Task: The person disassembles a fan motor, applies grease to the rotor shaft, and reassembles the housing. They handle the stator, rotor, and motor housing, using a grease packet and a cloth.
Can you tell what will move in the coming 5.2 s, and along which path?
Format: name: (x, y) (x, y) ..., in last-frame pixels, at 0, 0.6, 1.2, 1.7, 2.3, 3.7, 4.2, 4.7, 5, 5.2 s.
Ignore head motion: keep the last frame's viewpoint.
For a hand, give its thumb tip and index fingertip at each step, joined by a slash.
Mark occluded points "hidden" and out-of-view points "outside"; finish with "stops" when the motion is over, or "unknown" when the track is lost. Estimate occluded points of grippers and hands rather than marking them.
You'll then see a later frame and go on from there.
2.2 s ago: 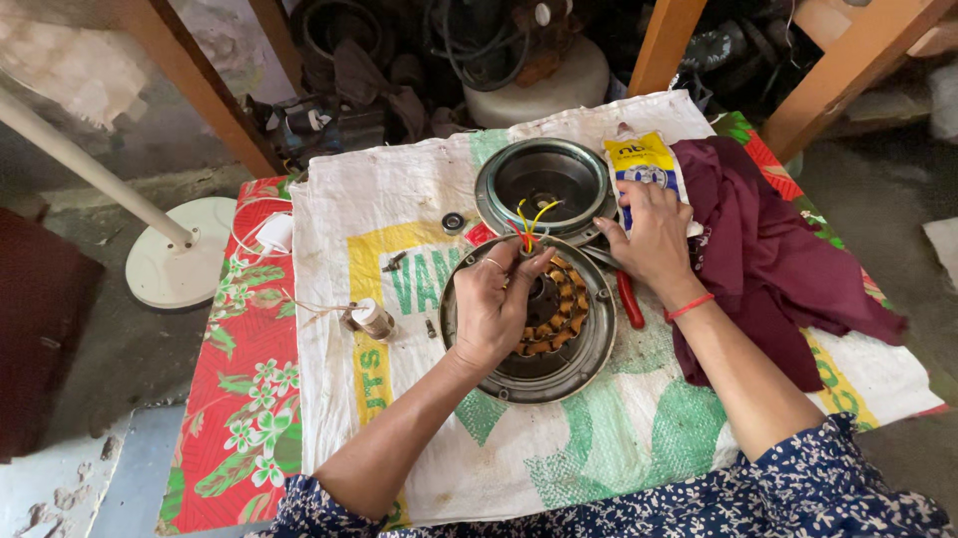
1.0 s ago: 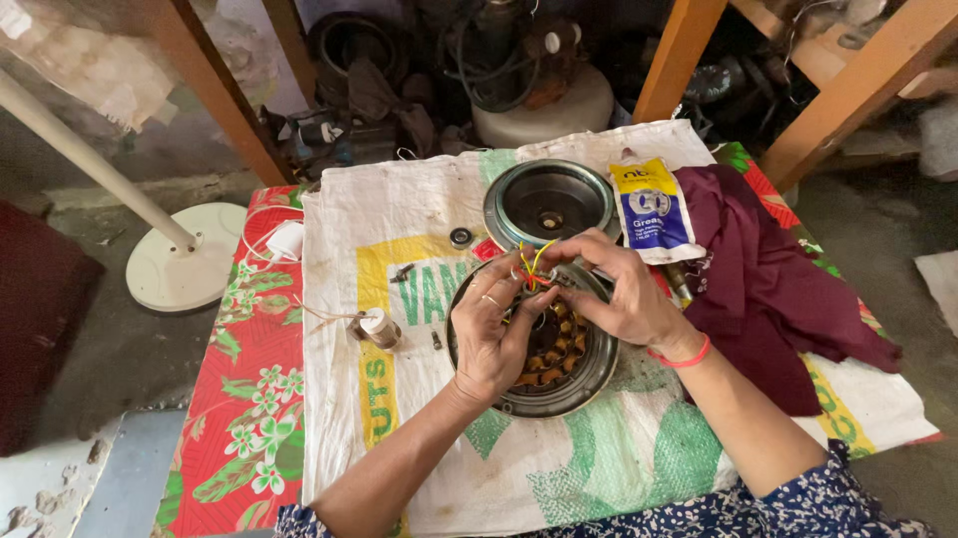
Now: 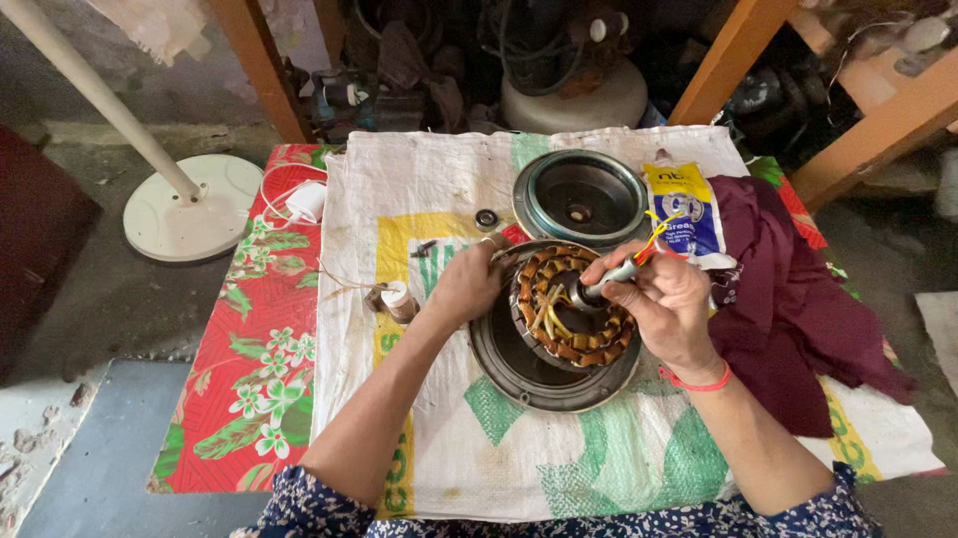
copper-wound stator with shaft and wires: (575, 306) (577, 309) (566, 322) (630, 247) (662, 251) (631, 271) (566, 332) (577, 335) stops
shallow grey motor cover: (554, 327) (561, 339) (558, 339) (556, 339) (557, 345) (419, 191) (425, 185) stops
left hand: (506, 255)/(508, 246) (525, 268)/(523, 264) (526, 263)/(524, 258) (525, 264)/(525, 258) (529, 244)/(518, 246) (380, 195)/(373, 198) (535, 217)/(502, 207) (563, 205)/(535, 204) (552, 209)/(529, 189) (548, 219)/(524, 181)
right hand: (603, 286)/(608, 270) (610, 285)/(614, 266) (586, 301)/(585, 284) (661, 209)/(674, 199) (703, 213)/(714, 204) (643, 240)/(648, 232) (574, 329)/(573, 312) (658, 226)/(660, 205) (670, 216)/(699, 200) (648, 228)/(669, 210)

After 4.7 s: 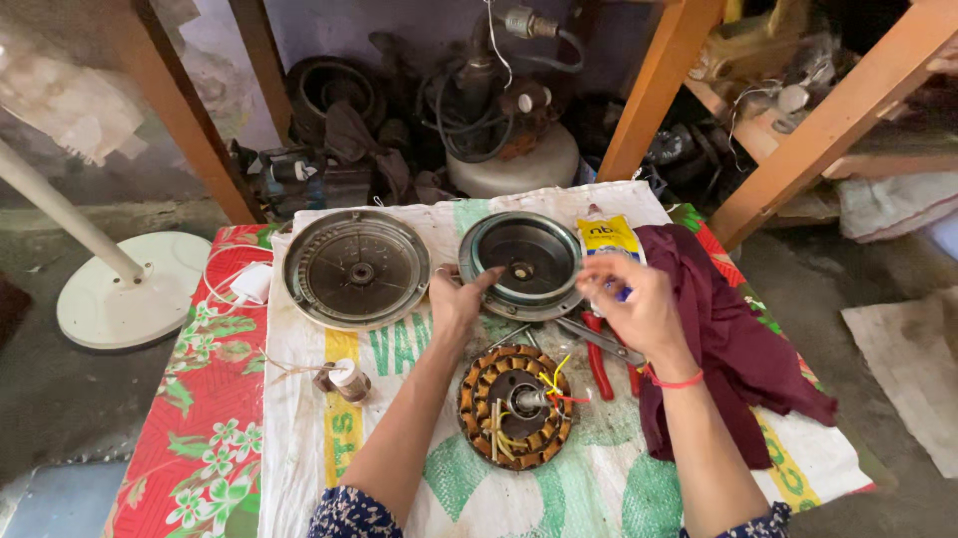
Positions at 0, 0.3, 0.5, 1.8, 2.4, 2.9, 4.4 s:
motor housing with teal rotor ring: (522, 265) (520, 264) (522, 264) (506, 249) stops
yellow and blue grease packet: (614, 257) (614, 257) (614, 257) (614, 263) (606, 263) (629, 296) (606, 328)
left hand: (498, 270)/(474, 269) (488, 274)/(466, 257) (485, 285)/(459, 250) (475, 289)/(470, 260) stops
right hand: (584, 285)/(584, 265) (598, 271)/(621, 253) (579, 284)/(596, 265) (598, 237)/(630, 214) (579, 249)/(634, 226) (610, 287)/(612, 262) (561, 313)/(577, 291)

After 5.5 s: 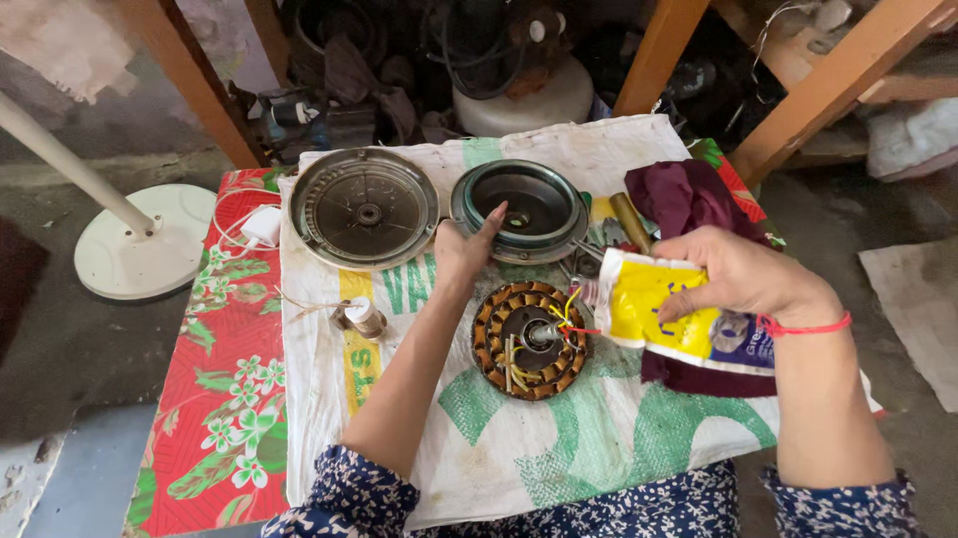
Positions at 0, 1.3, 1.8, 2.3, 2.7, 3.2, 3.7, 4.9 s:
yellow and blue grease packet: (692, 314) (595, 201) (573, 208) (574, 204) (589, 207) (581, 215) (588, 218) (610, 218)
left hand: (502, 211)/(478, 240) (551, 287)/(554, 249) (557, 245)/(562, 224) (567, 256)/(573, 246) (573, 264)/(579, 256) (563, 277)/(570, 257) (547, 296)/(542, 284) (547, 311)/(552, 288)
right hand: (659, 322)/(642, 295) (613, 267)/(593, 250) (568, 275)/(566, 252) (587, 282)/(577, 261) (570, 287)/(567, 269) (559, 276)/(561, 258) stops

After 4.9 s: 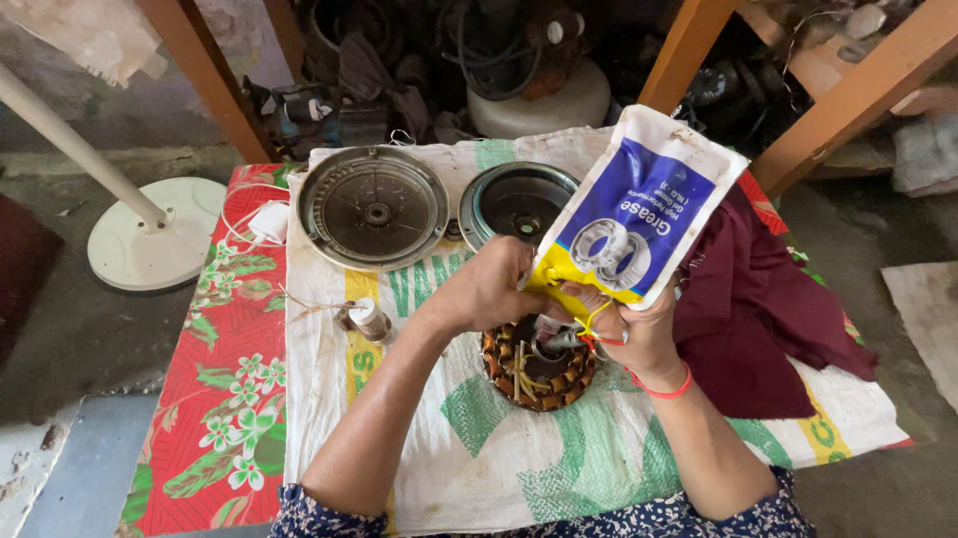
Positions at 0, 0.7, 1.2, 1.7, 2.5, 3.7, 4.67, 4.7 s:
yellow and blue grease packet: (629, 221) (624, 219) (632, 213) (605, 210) (594, 233) (589, 251) stops
left hand: (558, 317)/(564, 293) (557, 302)/(547, 297) (563, 296)/(561, 286) (565, 280)/(560, 276) (544, 296)/(565, 275) (544, 298)/(575, 280) (550, 296)/(573, 282) (555, 297)/(573, 283)
right hand: (573, 285)/(582, 265) (572, 294)/(576, 273) (576, 283)/(581, 266) (582, 291)/(574, 258) (585, 309)/(591, 237) (582, 308)/(571, 281) stops

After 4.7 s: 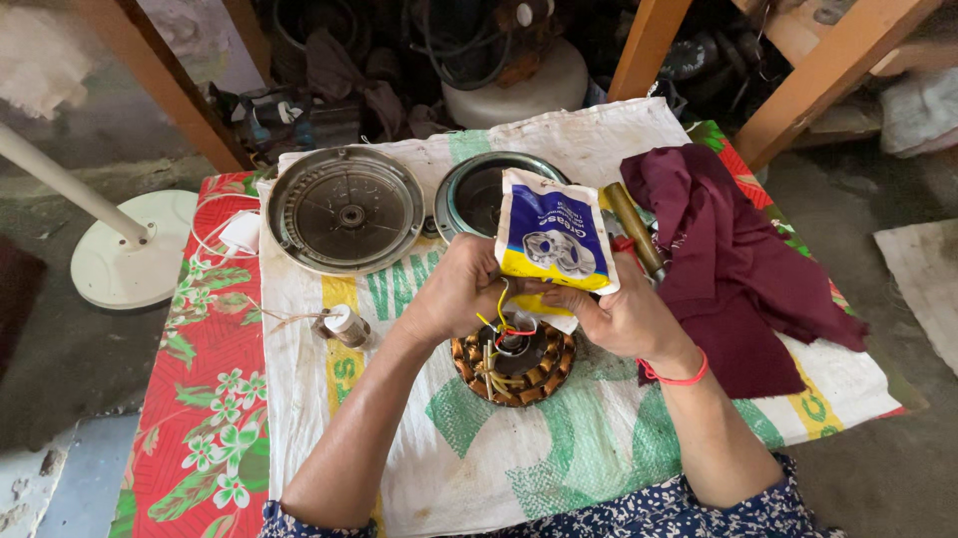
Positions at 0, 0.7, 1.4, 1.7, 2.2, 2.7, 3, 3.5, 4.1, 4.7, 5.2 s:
yellow and blue grease packet: (552, 242) (549, 245) (544, 245) (548, 251) (557, 246) (538, 252) (535, 249) (537, 248) (549, 253) (529, 259) (528, 261)
left hand: (528, 288)/(544, 272) (525, 286)/(536, 270) (530, 284)/(539, 263) (525, 286)/(536, 264) (537, 266)/(538, 252) (474, 204)/(493, 230) (485, 239)/(475, 243) (499, 282)/(495, 274) (516, 287)/(529, 281) (520, 281)/(514, 293) (518, 285)/(526, 281)
right hand: (551, 292)/(536, 269) (555, 288)/(540, 274) (532, 306)/(528, 266) (535, 301)/(527, 262) (543, 286)/(537, 251) (532, 286)/(529, 251) (529, 290)/(527, 258) (526, 300)/(526, 277) (551, 293)/(544, 264) (557, 311)/(547, 273) (539, 292)/(532, 261)

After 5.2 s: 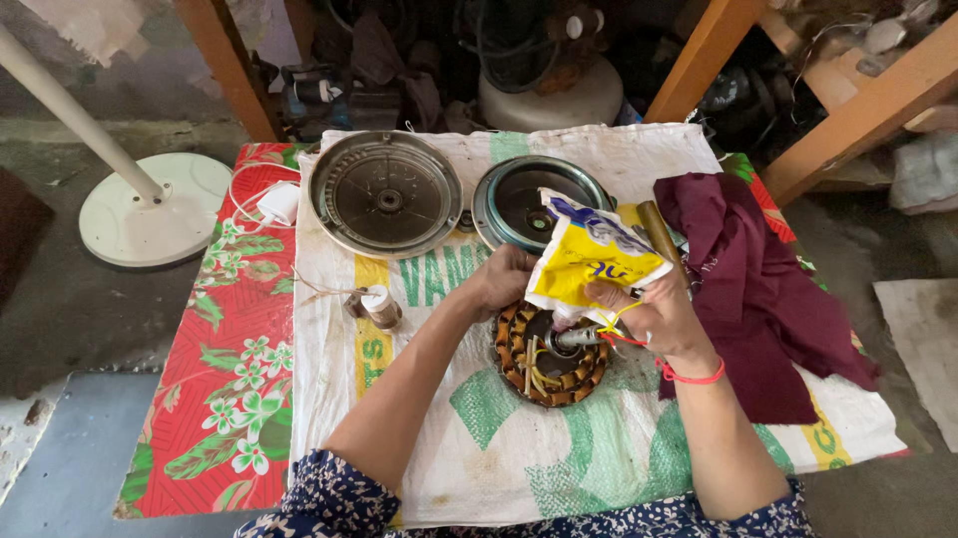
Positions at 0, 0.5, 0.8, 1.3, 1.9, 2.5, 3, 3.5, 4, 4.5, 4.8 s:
yellow and blue grease packet: (593, 260) (552, 258) (538, 256) (635, 205) (689, 141) (685, 151) (676, 163) stops
left hand: (551, 284)/(559, 281) (552, 273)/(557, 249) (554, 268)/(567, 249) (549, 274)/(550, 284) (547, 265)/(536, 282) (543, 274)/(545, 270) (533, 293)/(539, 272) (536, 286)/(546, 275) (540, 286)/(558, 284) (548, 307)/(559, 279) (541, 315)/(564, 276)
right hand: (588, 292)/(584, 261) (560, 291)/(553, 274) (543, 287)/(536, 273) (625, 228)/(624, 191) (693, 146)/(688, 152) (699, 146)/(687, 151) (710, 178)/(719, 167) (619, 318)/(570, 298) (595, 325)/(547, 323) (604, 325)/(552, 318) (603, 328)/(563, 318)

